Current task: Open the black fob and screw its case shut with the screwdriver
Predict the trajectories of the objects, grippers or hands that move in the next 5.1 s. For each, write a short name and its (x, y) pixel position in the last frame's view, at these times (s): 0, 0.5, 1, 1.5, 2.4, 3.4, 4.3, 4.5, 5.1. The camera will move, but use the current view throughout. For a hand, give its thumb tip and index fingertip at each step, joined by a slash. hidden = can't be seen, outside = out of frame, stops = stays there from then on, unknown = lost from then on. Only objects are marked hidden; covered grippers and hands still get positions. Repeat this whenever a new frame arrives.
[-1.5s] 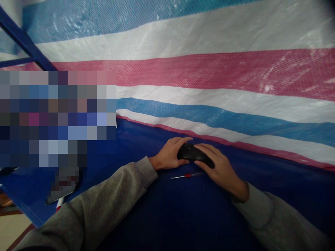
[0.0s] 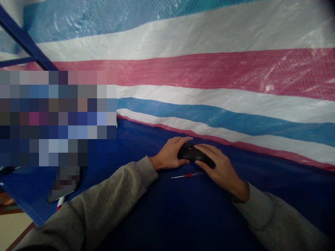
black oval fob case: (195, 155) (195, 154) (195, 155) (194, 155) (196, 151) (194, 148) stops
small screwdriver with clear and red handle: (190, 175) (190, 175) (190, 175) (190, 175) (190, 175) (199, 166) (204, 141) stops
left hand: (191, 164)/(194, 139) (190, 164)/(194, 140) (190, 164)/(194, 140) (190, 163)/(194, 140) (194, 160)/(196, 143) (191, 153)/(195, 143) (193, 157)/(197, 147) (194, 159)/(196, 149) (191, 154)/(191, 150)
right hand: (197, 160)/(195, 147) (197, 160)/(194, 147) (197, 160)/(194, 147) (196, 160)/(193, 146) (200, 155)/(198, 144) (207, 163)/(205, 162) (206, 134)/(207, 135) (207, 138)/(205, 138) (207, 137)/(205, 137)

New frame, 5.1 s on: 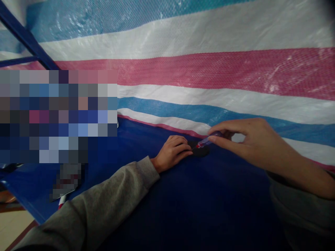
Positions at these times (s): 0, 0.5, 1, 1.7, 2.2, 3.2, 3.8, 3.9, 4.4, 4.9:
small screwdriver with clear and red handle: (204, 142) (206, 140) (204, 139) (204, 137) (204, 135) (205, 133) (205, 138) (204, 138) (205, 137) (219, 133)
left hand: (192, 154)/(192, 150) (190, 150)/(189, 149) (188, 148)/(191, 146) (186, 144)/(187, 144) (185, 142)/(185, 142) (184, 141)/(183, 142) (189, 149)/(188, 147) (189, 150)/(188, 148) (189, 151)/(189, 150) (194, 158)/(197, 146)
right hand: (209, 137)/(207, 137) (213, 134)/(210, 135) (213, 133)/(211, 134) (215, 132)/(211, 132) (216, 131)/(209, 130) (218, 129)/(214, 129) (212, 134)/(209, 133) (210, 135)/(207, 134) (206, 136)/(204, 136) (219, 127)/(220, 129)

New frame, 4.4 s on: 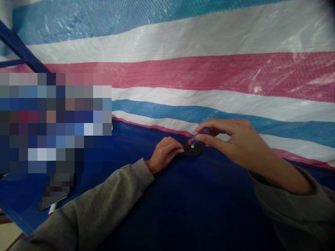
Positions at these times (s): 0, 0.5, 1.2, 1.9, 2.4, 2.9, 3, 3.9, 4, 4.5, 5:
small screwdriver with clear and red handle: (196, 137) (209, 133) (212, 134) (210, 135) (209, 138) (210, 140) (210, 140) (211, 137) stops
left hand: (183, 151)/(184, 150) (188, 158)/(191, 147) (186, 156)/(193, 148) unknown
right hand: (197, 137)/(195, 136) (209, 127)/(211, 129) (209, 127)/(213, 130) (207, 128)/(211, 132) (204, 131)/(210, 136) (210, 131)/(207, 135) (209, 130)/(206, 133) (208, 132)/(199, 127) (210, 130)/(200, 126) (211, 128)/(203, 126) (208, 127)/(207, 126)

